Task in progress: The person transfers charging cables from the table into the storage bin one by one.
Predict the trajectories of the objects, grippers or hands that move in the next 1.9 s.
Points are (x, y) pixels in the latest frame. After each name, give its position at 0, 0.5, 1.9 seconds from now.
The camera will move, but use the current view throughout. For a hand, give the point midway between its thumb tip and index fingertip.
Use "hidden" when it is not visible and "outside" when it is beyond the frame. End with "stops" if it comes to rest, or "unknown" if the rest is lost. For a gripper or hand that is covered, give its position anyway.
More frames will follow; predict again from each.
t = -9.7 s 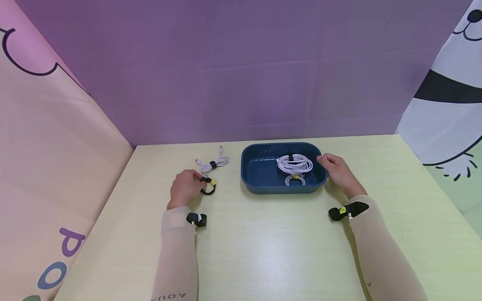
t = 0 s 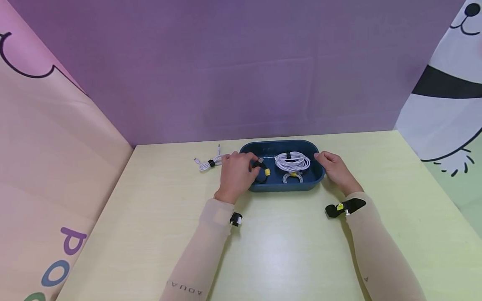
left hand: (252, 164) (255, 167) (260, 173)

